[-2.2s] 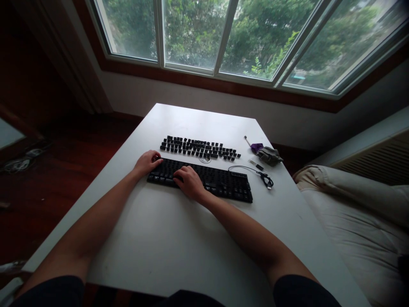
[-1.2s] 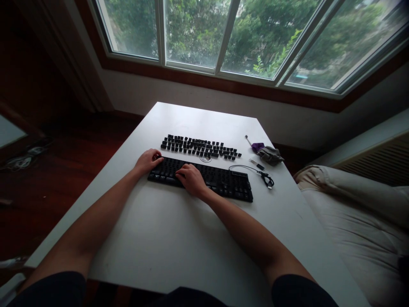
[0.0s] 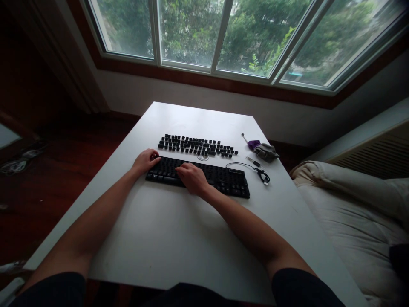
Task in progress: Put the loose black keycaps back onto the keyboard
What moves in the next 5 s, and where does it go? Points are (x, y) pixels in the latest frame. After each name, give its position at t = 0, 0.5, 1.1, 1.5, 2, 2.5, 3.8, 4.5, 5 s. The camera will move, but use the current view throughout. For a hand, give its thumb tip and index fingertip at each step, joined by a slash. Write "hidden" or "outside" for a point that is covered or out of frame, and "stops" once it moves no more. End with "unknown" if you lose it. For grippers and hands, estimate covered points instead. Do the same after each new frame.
right hand: (179, 172)/(177, 173) (182, 180)/(182, 176) (182, 179)/(182, 177) (182, 179)/(181, 177) (182, 178)/(181, 176) (178, 177)/(178, 175) (177, 179)/(177, 176) (177, 177)/(177, 176) (192, 168)/(189, 169)

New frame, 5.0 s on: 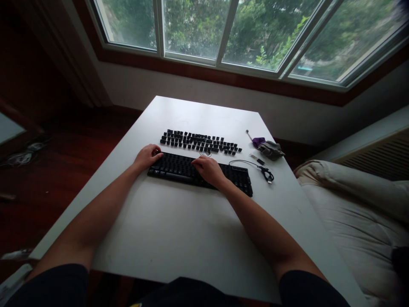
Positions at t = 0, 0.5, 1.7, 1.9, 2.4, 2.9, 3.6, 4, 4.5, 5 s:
right hand: (195, 165)/(191, 165) (189, 177)/(188, 175) (190, 176)/(188, 174) (191, 175)/(188, 174) (189, 174)/(188, 172) (185, 174)/(184, 172) (184, 175)/(185, 177) (192, 174)/(190, 172) (194, 177)/(192, 175) (193, 177)/(192, 176)

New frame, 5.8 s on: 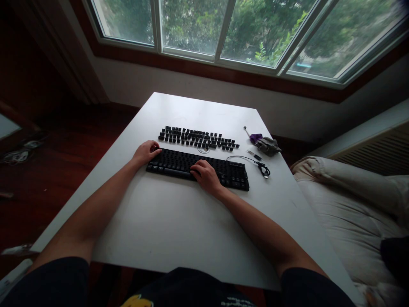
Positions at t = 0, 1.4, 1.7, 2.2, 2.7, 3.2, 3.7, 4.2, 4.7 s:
black keycap: (231, 149) (231, 149) (231, 149) (231, 149) (231, 149) (234, 150) (233, 150) (210, 156) (195, 166)
right hand: (191, 172)/(190, 170) (195, 163)/(194, 162) (189, 170)/(188, 168) (187, 171)/(187, 172) (187, 172)/(187, 174) (236, 150)/(234, 147) (233, 151)/(232, 148) (211, 158)/(210, 156) (194, 169)/(198, 167)

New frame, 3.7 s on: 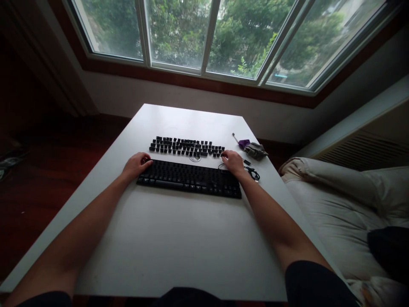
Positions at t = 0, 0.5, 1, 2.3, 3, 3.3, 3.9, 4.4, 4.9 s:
black keycap: (222, 157) (200, 165) (186, 175) (187, 173) (183, 179) (184, 180) (185, 182) hidden hidden
right hand: (223, 157)/(222, 155) (202, 166)/(201, 165) (186, 179)/(189, 176) (190, 175)/(187, 171) (185, 182)/(184, 179) (185, 182)/(184, 181) (184, 180)/(185, 181) (190, 173)/(188, 174) (223, 156)/(223, 157)

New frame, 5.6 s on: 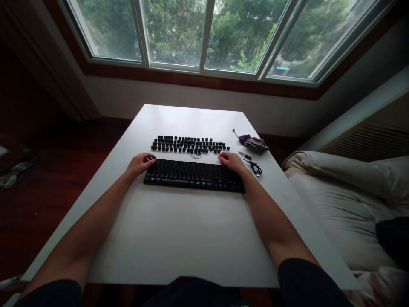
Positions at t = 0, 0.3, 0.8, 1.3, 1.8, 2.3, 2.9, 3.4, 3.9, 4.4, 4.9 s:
black keycap: hidden hidden hidden hidden (211, 152) (209, 151) (204, 160) (201, 163) (175, 173) hidden hidden
black keycap: (153, 148) (153, 148) (153, 148) (153, 148) (153, 148) (153, 148) (153, 148) (156, 158) (154, 167) (156, 170) (155, 171)
left hand: (155, 161)/(156, 159) (159, 158)/(159, 159) (160, 155)/(159, 158) (160, 155)/(159, 158) (160, 156)/(159, 158) (150, 150)/(151, 150) (152, 149)/(153, 146) (152, 160)/(154, 159) (153, 172)/(153, 171) stops
right hand: (220, 158)/(219, 159) (226, 154)/(225, 155) (220, 152)/(218, 149) (212, 150)/(212, 148) (212, 154)/(211, 150) (209, 151)/(208, 148) (205, 159)/(203, 161) (202, 162)/(200, 164) (176, 175)/(175, 176) (162, 177)/(157, 171) (163, 176)/(156, 172)

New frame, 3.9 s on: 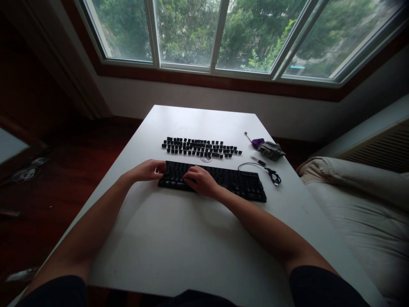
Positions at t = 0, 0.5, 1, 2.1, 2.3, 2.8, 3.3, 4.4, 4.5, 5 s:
right hand: (186, 180)/(184, 180) (172, 181)/(166, 174) (172, 180)/(166, 175) (171, 178)/(165, 174) (171, 179)/(166, 175) (171, 179)/(166, 176) (172, 180)/(167, 177) (170, 182)/(167, 176) (172, 181)/(168, 175) (173, 180)/(170, 178)

